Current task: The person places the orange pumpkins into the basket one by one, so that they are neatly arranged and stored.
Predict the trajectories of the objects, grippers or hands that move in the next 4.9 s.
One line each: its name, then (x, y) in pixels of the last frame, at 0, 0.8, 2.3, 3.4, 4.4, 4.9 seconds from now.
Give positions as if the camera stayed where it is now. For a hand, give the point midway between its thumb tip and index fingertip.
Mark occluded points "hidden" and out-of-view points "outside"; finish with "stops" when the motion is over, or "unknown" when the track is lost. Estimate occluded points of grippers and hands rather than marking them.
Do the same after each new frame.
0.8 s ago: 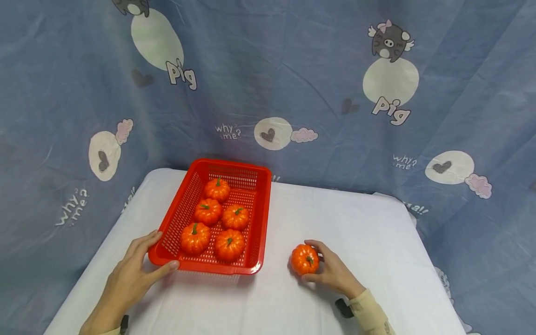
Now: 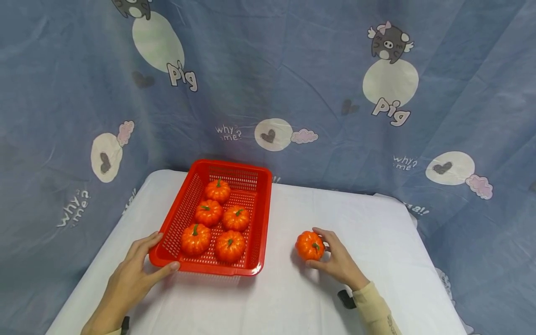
small orange pumpkin: (310, 247) (296, 222) (263, 174) (240, 182) (239, 192) (239, 195)
right hand: (300, 245) (291, 223) (255, 174) (230, 182) (233, 191) (232, 194)

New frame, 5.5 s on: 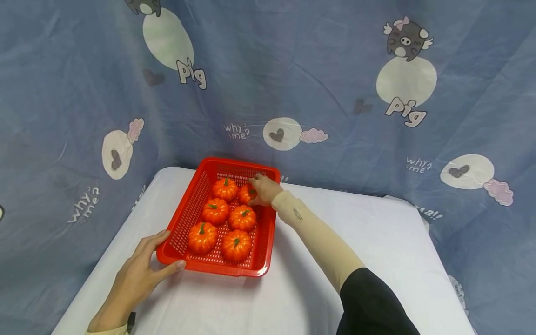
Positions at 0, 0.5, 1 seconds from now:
right hand: (240, 192) (246, 185) (304, 200)

